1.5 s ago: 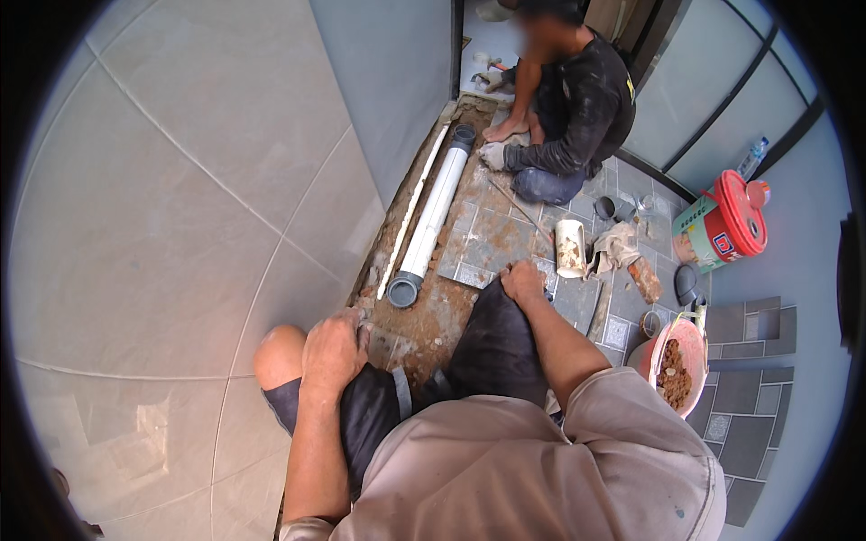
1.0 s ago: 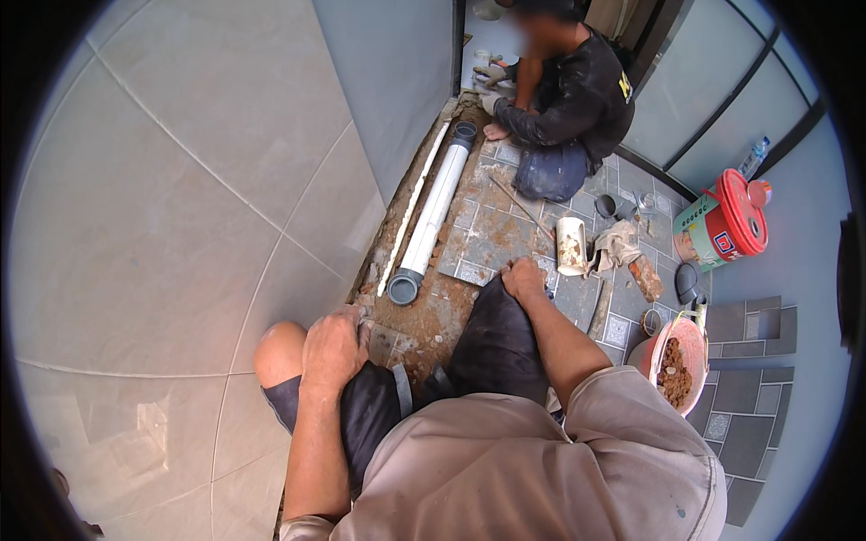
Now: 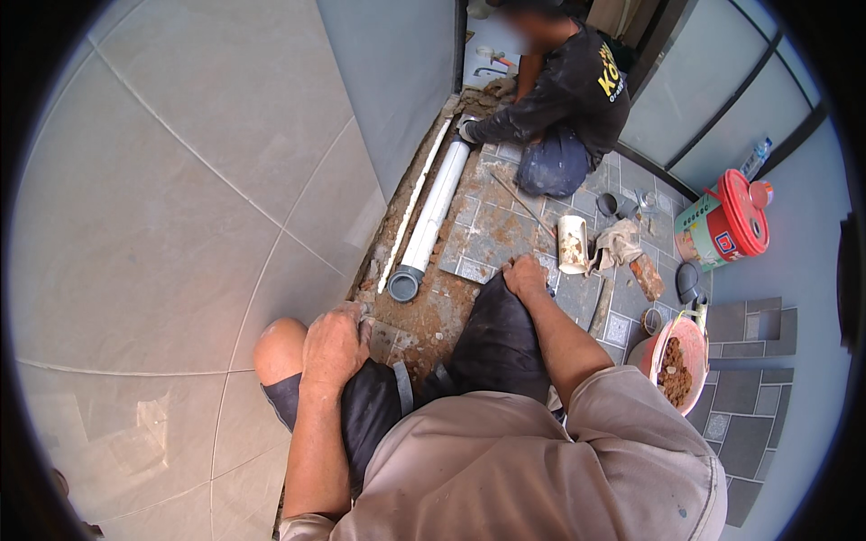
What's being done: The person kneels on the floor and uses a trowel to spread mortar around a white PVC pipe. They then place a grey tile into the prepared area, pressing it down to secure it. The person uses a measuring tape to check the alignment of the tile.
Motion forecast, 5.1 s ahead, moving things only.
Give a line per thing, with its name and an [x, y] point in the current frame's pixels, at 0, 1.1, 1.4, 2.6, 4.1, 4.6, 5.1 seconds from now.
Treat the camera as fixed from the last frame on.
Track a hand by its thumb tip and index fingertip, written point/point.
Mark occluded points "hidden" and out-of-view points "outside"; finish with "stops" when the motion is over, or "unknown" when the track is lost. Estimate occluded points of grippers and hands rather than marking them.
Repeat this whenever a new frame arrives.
right hand: [504, 267]/[513, 265] [505, 266]/[513, 264] [504, 267]/[513, 265] [504, 266]/[512, 264] [530, 248]/[545, 242] [461, 102]/[461, 104] [447, 234]/[452, 237]

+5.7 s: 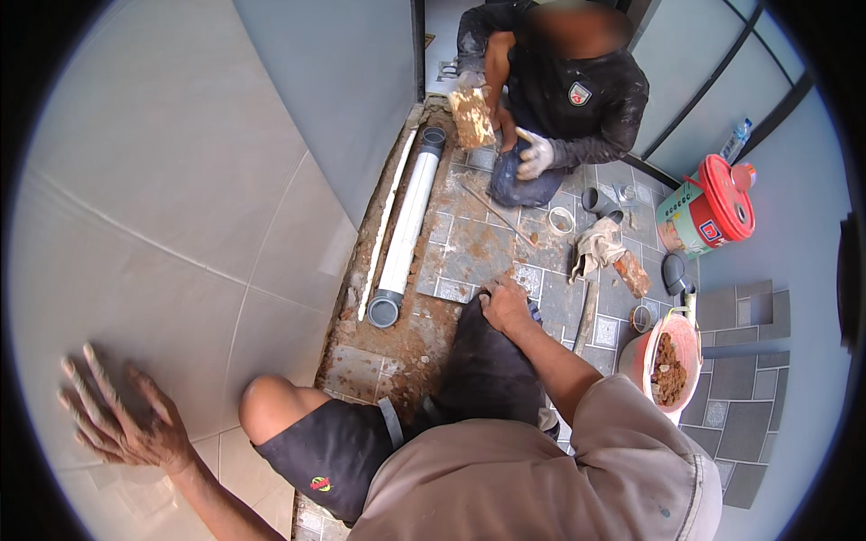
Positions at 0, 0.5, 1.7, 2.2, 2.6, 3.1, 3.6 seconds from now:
left hand: [123, 363]/[84, 347] [128, 370]/[103, 342] [368, 392]/[356, 391] [367, 392]/[355, 392] [367, 391]/[355, 391] [367, 391]/[356, 391] [314, 384]/[315, 387]

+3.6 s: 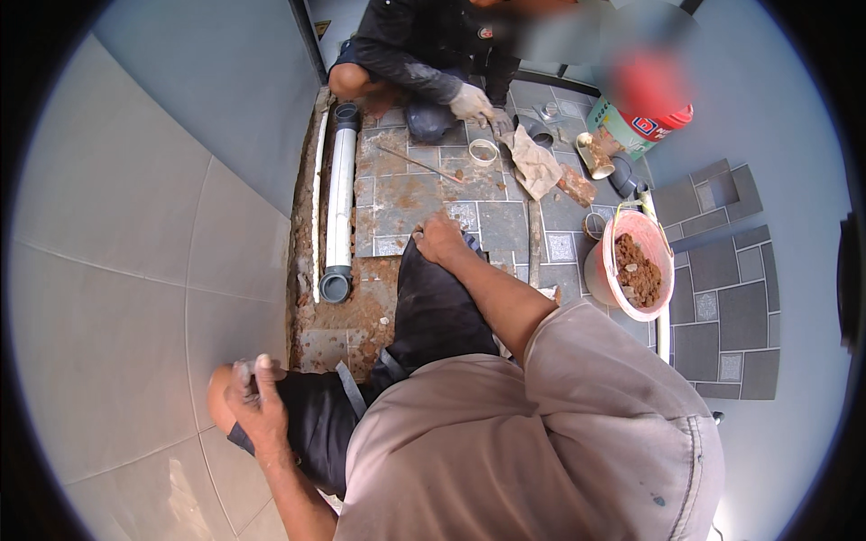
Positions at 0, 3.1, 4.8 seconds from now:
left hand: [262, 359]/[266, 363] [55, 390]/[51, 384] [60, 391]/[52, 390]
right hand: [419, 234]/[429, 231] [561, 288]/[563, 293] [539, 227]/[542, 223]

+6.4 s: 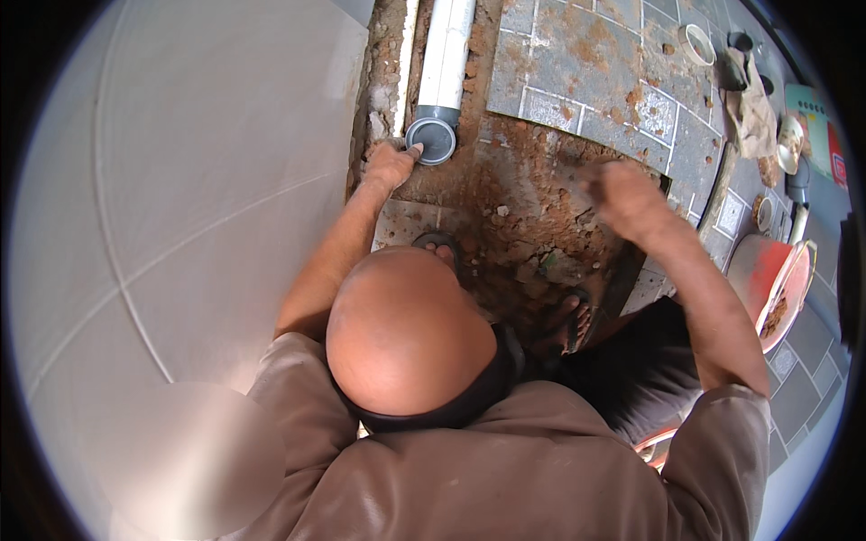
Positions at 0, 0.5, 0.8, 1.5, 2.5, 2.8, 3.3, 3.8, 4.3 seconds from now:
left hand: [422, 146]/[404, 150] [420, 135]/[415, 150] [418, 134]/[418, 149] [411, 136]/[414, 147] stops
right hand: [597, 186]/[587, 174] [457, 190]/[458, 169] [451, 187]/[456, 174] [473, 161]/[472, 140] [454, 199]/[460, 168] [452, 221]/[446, 194] [448, 186]/[454, 175] [437, 188]/[437, 178] [440, 182]/[445, 177]

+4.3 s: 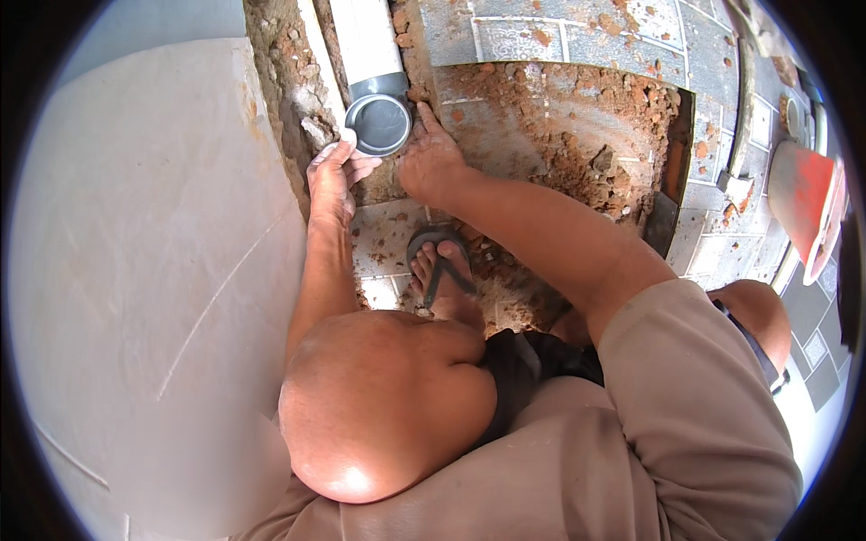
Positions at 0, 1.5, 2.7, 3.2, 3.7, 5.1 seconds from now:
white PVC pipe with grey elbows: [363, 24] [363, 24] [363, 24] [363, 24] [363, 24] outside
left hand: [350, 132]/[358, 141] [353, 129]/[366, 137] [363, 116]/[375, 131] [356, 115]/[371, 130] [329, 130]/[352, 133] [399, 127]/[339, 85]
right hand: [412, 168]/[417, 156] [438, 151]/[438, 135] [448, 164]/[437, 143] [468, 189]/[466, 181] [665, 150]/[669, 146] [739, 210]/[750, 202]

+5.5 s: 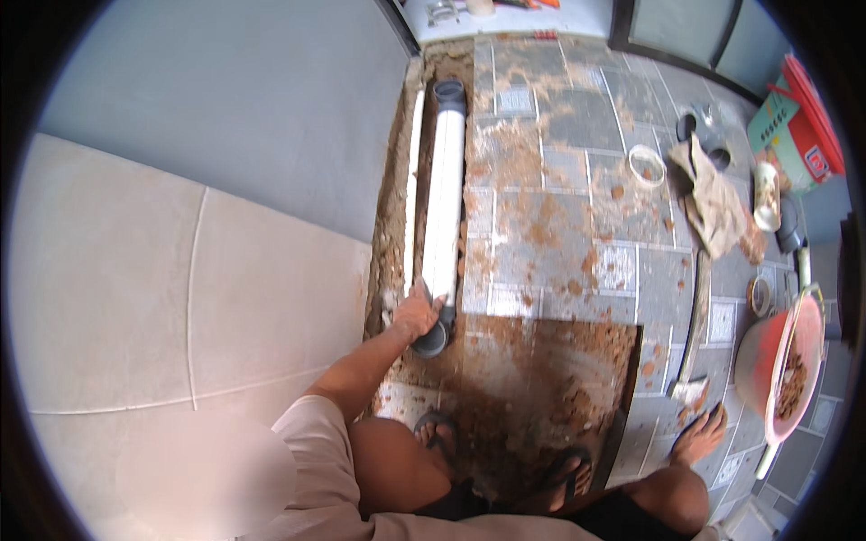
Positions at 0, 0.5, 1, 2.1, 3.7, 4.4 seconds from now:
left hand: [442, 300]/[412, 281] [458, 294]/[423, 281] [457, 293]/[422, 284] [111, 449]/[97, 447] [111, 503]/[95, 498] unknown
right hand: [705, 411]/[719, 402] [710, 417]/[726, 409] [708, 421]/[724, 414] [711, 400]/[721, 394] [699, 373]/[709, 390] [697, 373]/[709, 392]

